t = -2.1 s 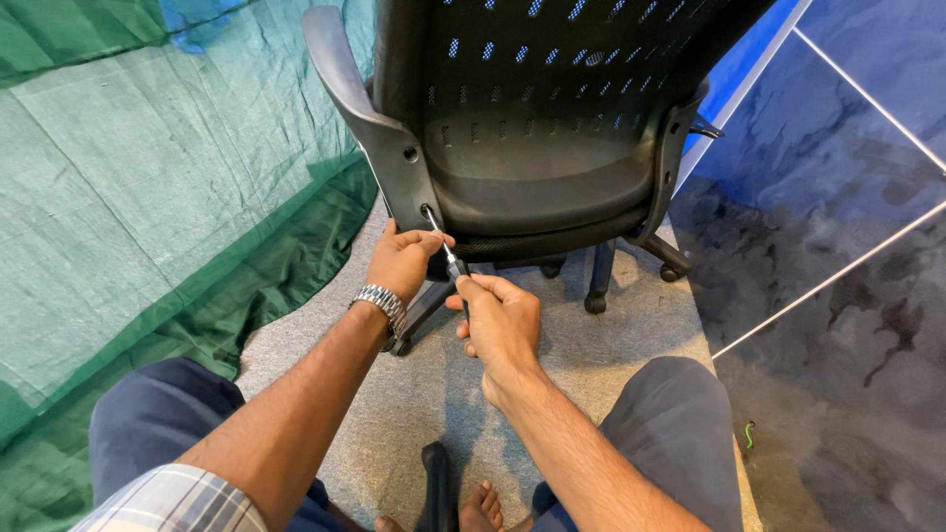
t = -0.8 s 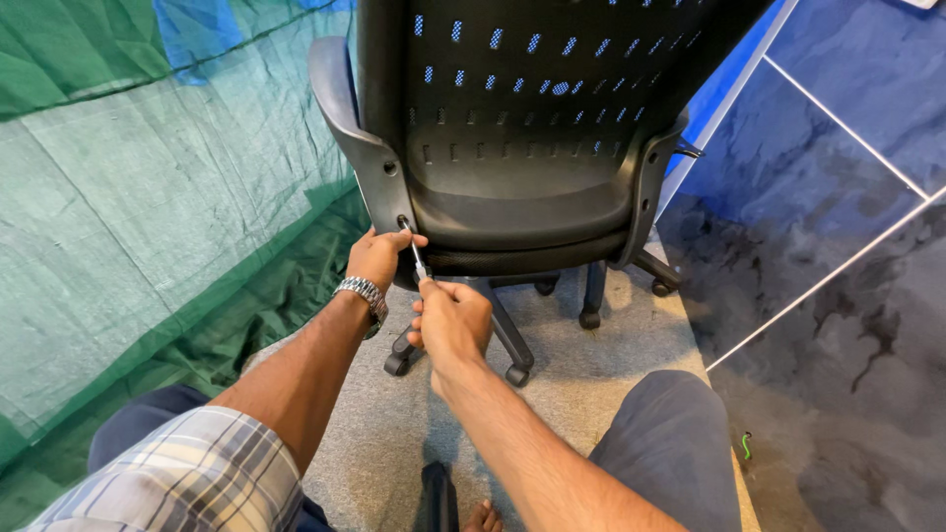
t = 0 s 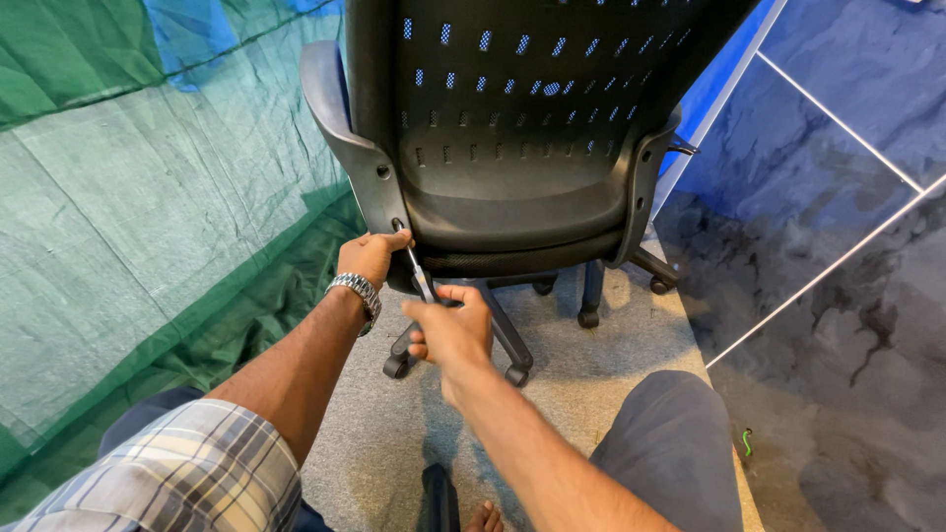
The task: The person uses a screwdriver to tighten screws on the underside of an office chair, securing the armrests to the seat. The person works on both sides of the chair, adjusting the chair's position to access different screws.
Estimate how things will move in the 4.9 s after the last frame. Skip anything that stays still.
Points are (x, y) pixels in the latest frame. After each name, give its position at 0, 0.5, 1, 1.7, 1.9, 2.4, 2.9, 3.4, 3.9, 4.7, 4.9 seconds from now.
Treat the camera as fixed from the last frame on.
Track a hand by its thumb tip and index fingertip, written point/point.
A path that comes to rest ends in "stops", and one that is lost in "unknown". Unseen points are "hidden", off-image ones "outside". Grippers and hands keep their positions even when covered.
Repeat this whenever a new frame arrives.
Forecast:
black-handled screwdriver: (421, 279) (422, 270) (413, 277) (415, 272) (414, 274) (407, 274) (407, 271) (398, 274) (394, 271) stops
left hand: (406, 233)/(407, 242) (399, 254)/(410, 262) (409, 255)/(417, 261) (409, 274)/(411, 275) (411, 272)/(409, 279) (410, 262)/(399, 282) (402, 276)/(424, 275) (396, 267)/(398, 275) (392, 268)/(409, 279) (390, 264)/(387, 281) (389, 266)/(401, 279)
right hand: (409, 303)/(429, 297) (427, 287)/(424, 297) (396, 301)/(426, 297) (409, 284)/(422, 283) (417, 280)/(420, 287) (392, 294)/(404, 300) (417, 277)/(405, 285) (388, 294)/(409, 290) (404, 276)/(386, 297) (410, 269)/(383, 290) (395, 278)/(392, 291)

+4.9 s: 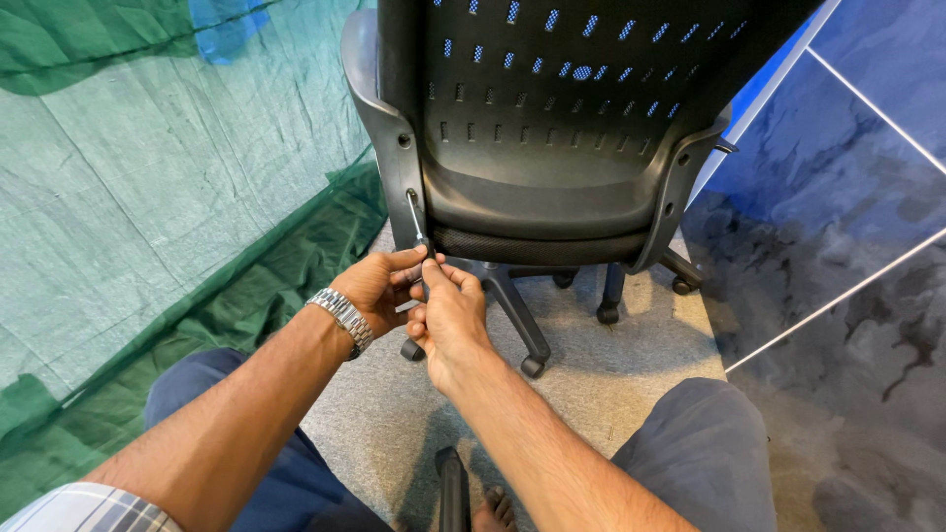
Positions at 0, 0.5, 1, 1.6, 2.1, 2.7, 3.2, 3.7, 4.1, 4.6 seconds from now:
left hand: (422, 247)/(433, 261) (426, 248)/(436, 263) (428, 250)/(439, 260) (430, 234)/(429, 255) (421, 239)/(427, 248) (420, 239)/(423, 249) (411, 245)/(425, 248) (413, 248)/(425, 246) (412, 245)/(430, 249) (411, 242)/(417, 250)
right hand: (429, 260)/(424, 273) (435, 262)/(433, 272) (435, 264)/(437, 271) (437, 250)/(420, 265) (430, 241)/(418, 265) (421, 252)/(425, 269) (431, 246)/(414, 270) (410, 252)/(411, 266) (412, 248)/(418, 262) (424, 249)/(413, 263)

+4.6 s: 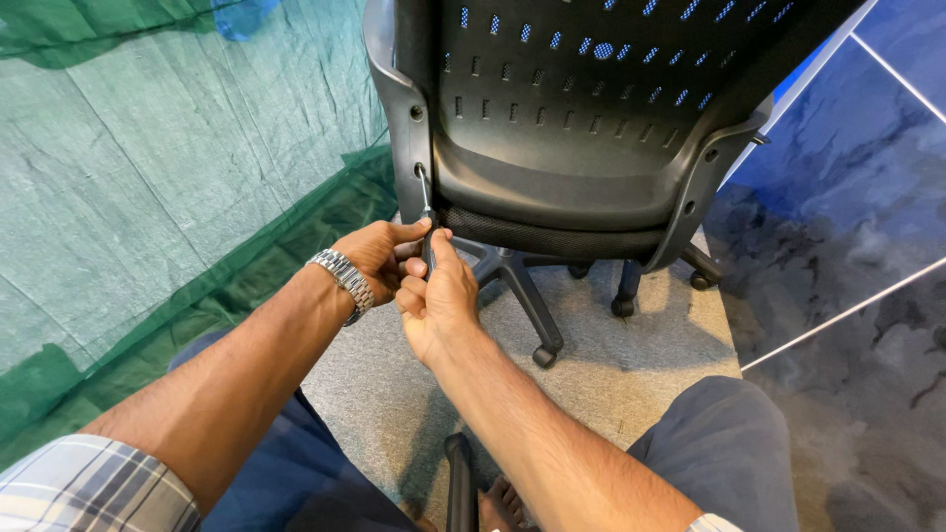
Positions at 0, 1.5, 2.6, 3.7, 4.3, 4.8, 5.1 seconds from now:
left hand: (428, 222)/(433, 231) (439, 204)/(436, 228) (428, 206)/(446, 212) (430, 203)/(442, 217) (422, 196)/(439, 213) (441, 192)/(433, 222) (436, 193)/(446, 217)
right hand: (441, 230)/(429, 244) (442, 223)/(423, 246) (429, 215)/(409, 252) (427, 215)/(411, 256) (427, 214)/(411, 244) (451, 212)/(423, 235) (424, 216)/(422, 242)

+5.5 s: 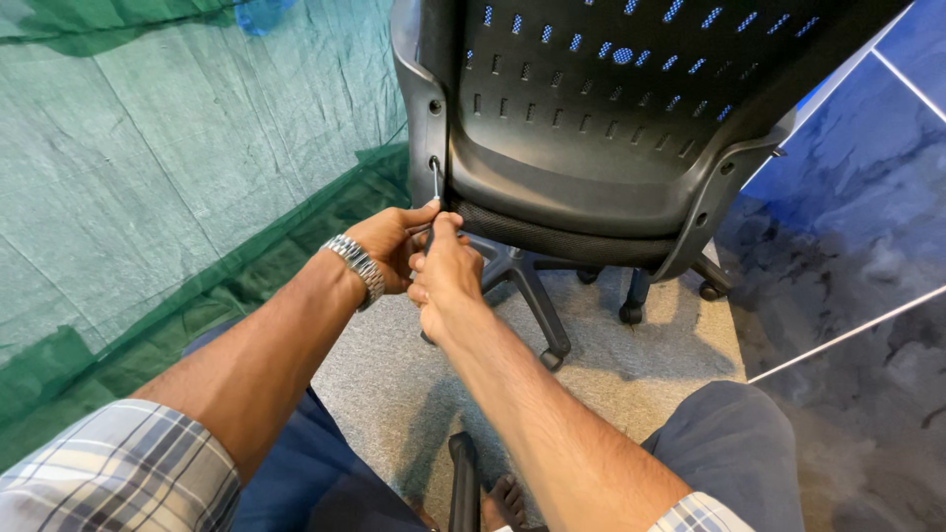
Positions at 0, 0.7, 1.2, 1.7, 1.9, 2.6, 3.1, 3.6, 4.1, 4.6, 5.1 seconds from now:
black-handled screwdriver: (439, 211) (441, 211) (452, 220) (476, 237) (481, 237) (488, 237) (481, 228) (486, 234) stops
left hand: (438, 205)/(450, 223) (424, 175)/(432, 184) (434, 176)/(428, 175) (460, 198)/(420, 182) (465, 202)/(424, 182) (467, 198)/(456, 193) (469, 193)/(464, 194) (472, 194)/(465, 198) (466, 190)/(463, 196) (468, 189)/(460, 194) (469, 192)/(466, 199)
right hand: (446, 214)/(424, 242) (458, 212)/(431, 238) (461, 226)/(442, 257) (503, 246)/(475, 269) (506, 247)/(475, 272) (493, 251)/(494, 275) (481, 235)/(465, 250) (478, 242)/(482, 255) (485, 236)/(475, 251) (488, 246)/(495, 240) (490, 240)/(498, 240)

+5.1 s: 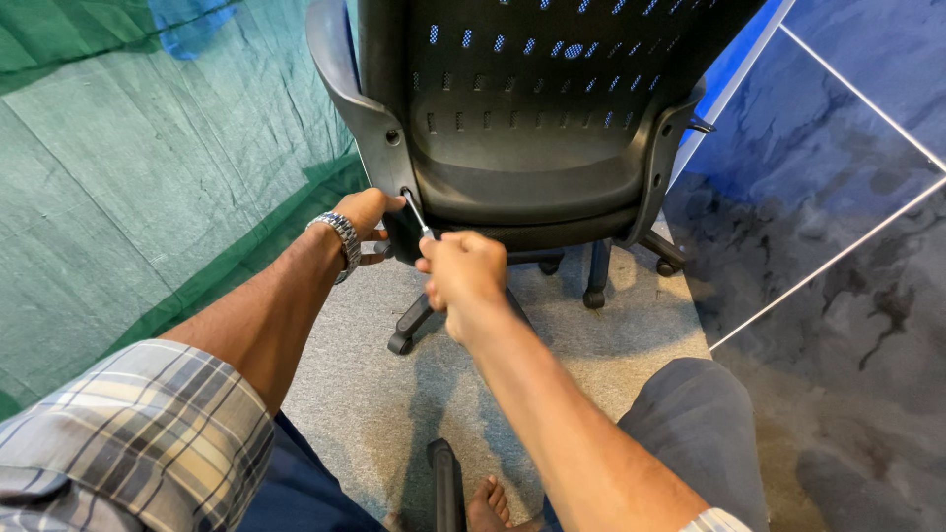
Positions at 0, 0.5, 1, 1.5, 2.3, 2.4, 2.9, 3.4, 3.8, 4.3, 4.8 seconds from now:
black-handled screwdriver: (429, 236) (433, 240) (432, 239) (430, 246) (432, 243) (432, 243) (429, 251) (425, 249) (423, 255) (414, 268) (423, 281)
left hand: (405, 199)/(405, 207) (396, 192)/(398, 204) (409, 192)/(403, 204) (407, 192)/(403, 201) (409, 195)/(395, 195) (409, 195)/(397, 195) (411, 196)/(401, 202) (412, 190)/(397, 199) (410, 197)/(403, 214) (400, 205)/(404, 222) (401, 211)/(395, 230)
right hand: (427, 244)/(437, 243) (431, 246)/(429, 253) (437, 241)/(433, 243) (423, 257)/(426, 254) (434, 254)/(432, 258) (435, 250)/(427, 262) (431, 244)/(426, 257) (430, 249)/(417, 268) (417, 260)/(416, 272) (397, 286)/(402, 292) (410, 291)/(416, 309)

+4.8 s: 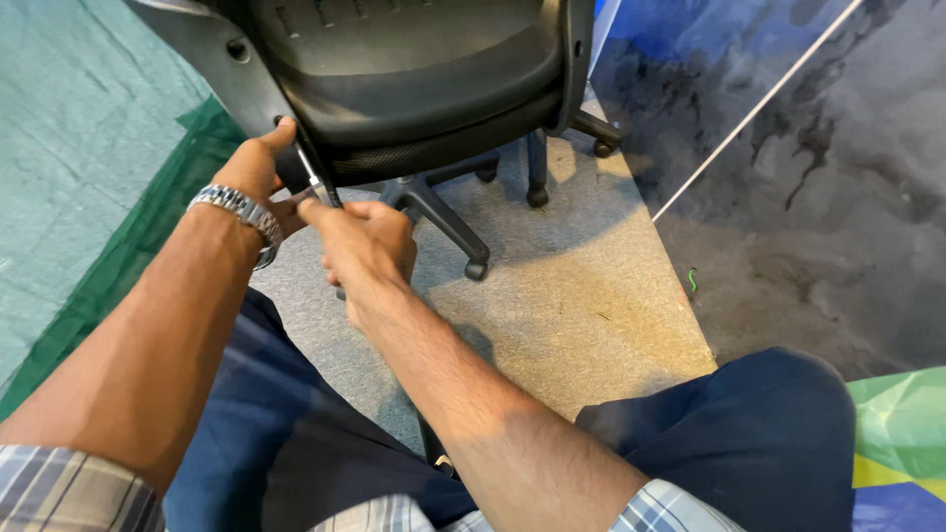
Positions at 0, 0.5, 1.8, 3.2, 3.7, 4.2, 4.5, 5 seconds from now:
black-handled screwdriver: (325, 194) (323, 190) (312, 167) (315, 153) (345, 211) (399, 232) (378, 267) (274, 294)
left hand: (288, 114)/(294, 142) (271, 119)/(290, 147) (285, 99)/(290, 121) (293, 106)/(303, 128) (320, 193)/(344, 220) (359, 231)/(390, 256) (353, 265)/(388, 285) (207, 301)/(268, 306)
right hand: (310, 207)/(326, 228) (315, 205)/(331, 218) (293, 180)/(327, 185) (308, 165)/(314, 189) (349, 223)/(344, 247) (403, 240)/(394, 263) (379, 273)/(371, 294) (272, 311)/(274, 308)

